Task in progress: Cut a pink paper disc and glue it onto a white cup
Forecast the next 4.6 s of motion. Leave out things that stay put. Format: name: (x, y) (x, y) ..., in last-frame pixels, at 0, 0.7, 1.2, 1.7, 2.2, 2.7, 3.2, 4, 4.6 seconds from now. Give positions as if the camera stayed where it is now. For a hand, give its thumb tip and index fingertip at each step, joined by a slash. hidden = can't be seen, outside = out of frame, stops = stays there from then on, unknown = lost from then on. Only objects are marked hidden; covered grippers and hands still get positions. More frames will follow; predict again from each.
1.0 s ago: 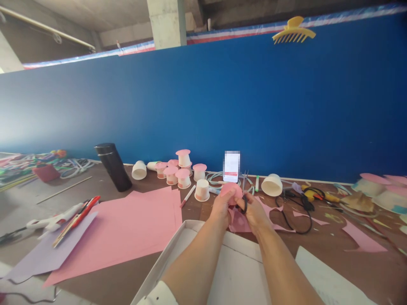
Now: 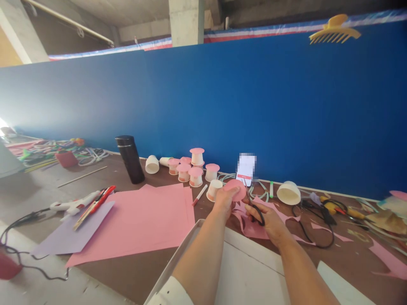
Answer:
pink paper disc: (236, 190) (236, 190) (236, 190) (236, 190) (236, 190) (236, 190) (246, 199) (243, 198) (239, 196)
black-handled scissors: (254, 210) (254, 210) (254, 209) (254, 210) (254, 209) (254, 210) (267, 203) (257, 208) (258, 209)
left hand: (239, 186)/(236, 186) (239, 187)/(237, 185) (240, 186)/(237, 186) (239, 187)/(237, 185) (239, 187)/(237, 185) (240, 186)/(237, 185) (249, 196)/(246, 193) (245, 190)/(244, 192) (243, 190)/(241, 190)
right hand: (246, 206)/(242, 201) (246, 206)/(243, 202) (246, 206)/(243, 201) (246, 207)/(242, 202) (246, 206)/(243, 201) (246, 207)/(242, 202) (255, 200)/(257, 194) (248, 202)/(246, 198) (250, 203)/(247, 204)

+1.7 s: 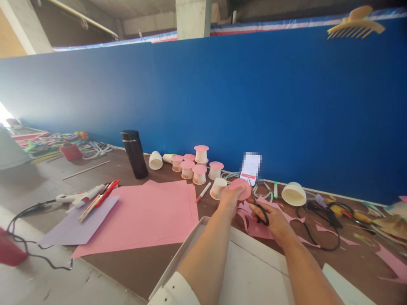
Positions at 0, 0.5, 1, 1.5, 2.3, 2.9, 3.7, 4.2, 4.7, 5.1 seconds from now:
pink paper disc: (240, 189) (240, 189) (240, 189) (250, 198) (247, 197) (243, 195) stops
black-handled scissors: (258, 209) (258, 209) (258, 209) (272, 203) (261, 208) (263, 209) (261, 215) stops
left hand: (244, 186)/(241, 184) (244, 186)/(241, 184) (244, 185)/(241, 184) (253, 195)/(250, 193) (249, 189)/(248, 191) (247, 189)/(245, 189) (248, 193)/(242, 190) stops
right hand: (250, 206)/(246, 201) (250, 205)/(246, 201) (250, 206)/(246, 201) (260, 200)/(262, 193) (252, 202)/(251, 197) (255, 203)/(251, 203) (253, 211)/(255, 220) (252, 211)/(247, 210) stops

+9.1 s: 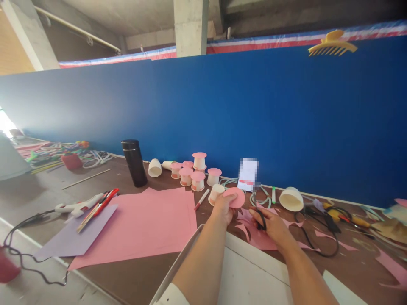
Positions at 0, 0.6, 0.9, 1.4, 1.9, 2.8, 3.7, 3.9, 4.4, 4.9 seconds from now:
pink paper disc: (235, 197) (249, 204) (252, 208) (253, 208) (255, 208) (248, 204) (244, 197) (248, 202) (251, 205) (256, 201)
black-handled scissors: (259, 214) (261, 219) (261, 219) (262, 219) (266, 217) (265, 212) (267, 204) (269, 204) (267, 207) (273, 206)
left hand: (237, 193)/(233, 190) (247, 197)/(247, 196) (249, 201)/(248, 201) (249, 203)/(250, 203) (250, 203)/(252, 203) (244, 201)/(245, 201) (242, 192)/(239, 190) (245, 191)/(241, 193) (246, 194)/(246, 194) (253, 202)/(246, 204)
right hand: (251, 210)/(248, 210) (258, 215)/(261, 219) (258, 216)/(256, 212) (256, 218)/(255, 216) (259, 216)/(261, 213) (261, 209)/(264, 211) (262, 204)/(263, 198) (262, 203)/(266, 198) (255, 209)/(260, 201) (260, 205)/(267, 201)

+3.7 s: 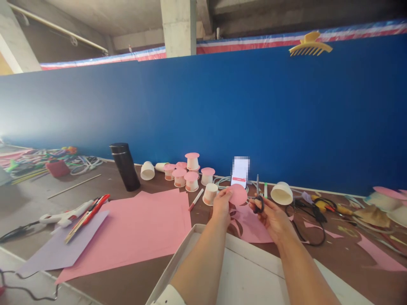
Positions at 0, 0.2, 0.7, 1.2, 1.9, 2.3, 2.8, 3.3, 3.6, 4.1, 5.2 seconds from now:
pink paper disc: (237, 195) (241, 199) (244, 202) (248, 198) (231, 184) stops
black-handled scissors: (258, 200) (260, 200) (258, 203) (264, 202) (245, 210) (243, 209) (244, 210) stops
left hand: (235, 189)/(231, 188) (237, 189)/(234, 191) (238, 191)/(239, 192) (245, 199)/(239, 201) (229, 187)/(226, 191) stops
right hand: (254, 200)/(255, 194) (254, 199)/(257, 194) (248, 206)/(252, 198) (252, 202)/(259, 197) (241, 209)/(237, 208) (237, 210)/(237, 210) (238, 210)/(238, 213) (238, 210)/(237, 212) (237, 210)/(237, 211) (238, 208)/(236, 210) (238, 209)/(235, 208)

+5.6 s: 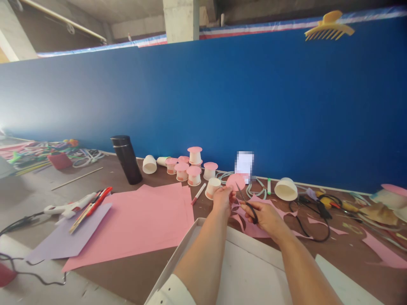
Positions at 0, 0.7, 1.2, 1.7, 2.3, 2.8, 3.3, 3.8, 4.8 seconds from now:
pink paper disc: (235, 182) (235, 183) (238, 184) (239, 186) (241, 187) (241, 189) (242, 190) (245, 192) (251, 197)
black-handled scissors: (248, 208) (263, 209) (263, 212) (263, 213) (262, 214) (261, 216) (258, 217) (262, 223) (262, 223)
left hand: (232, 185)/(230, 188) (232, 186)/(230, 188) (235, 188)/(233, 190) (236, 189)/(233, 190) (237, 190)/(235, 190) (236, 192)/(235, 191) (236, 192)/(235, 191) (241, 193)/(237, 193) unknown
right hand: (242, 205)/(238, 203) (255, 208)/(263, 209) (261, 215)/(266, 213) (265, 217)/(268, 214) (264, 218)/(267, 212) (263, 220)/(267, 218) (262, 223)/(267, 225) (291, 198)/(290, 198) (265, 206)/(261, 207)

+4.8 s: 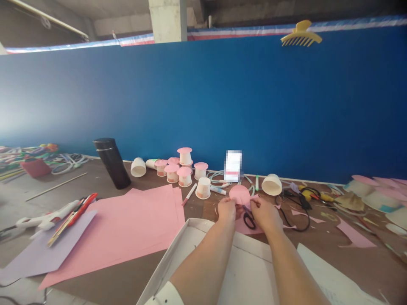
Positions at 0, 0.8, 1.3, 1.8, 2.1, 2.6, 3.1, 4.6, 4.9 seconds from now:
pink paper disc: (240, 195) (242, 200) (243, 203) (238, 204) (238, 205) (237, 206) (237, 208) (240, 202) (240, 203)
white glue stick: (218, 191) (215, 190) (263, 186) (256, 196) (260, 198) (256, 198) (254, 199) (253, 198) (250, 202)
right hand: (253, 202)/(250, 203) (221, 196)/(220, 191) (256, 181)/(258, 187) (246, 194)/(251, 197) (249, 195)/(255, 198) (248, 199)/(251, 197) (248, 195)/(249, 197) (247, 196)/(248, 197) (244, 204)/(247, 205)

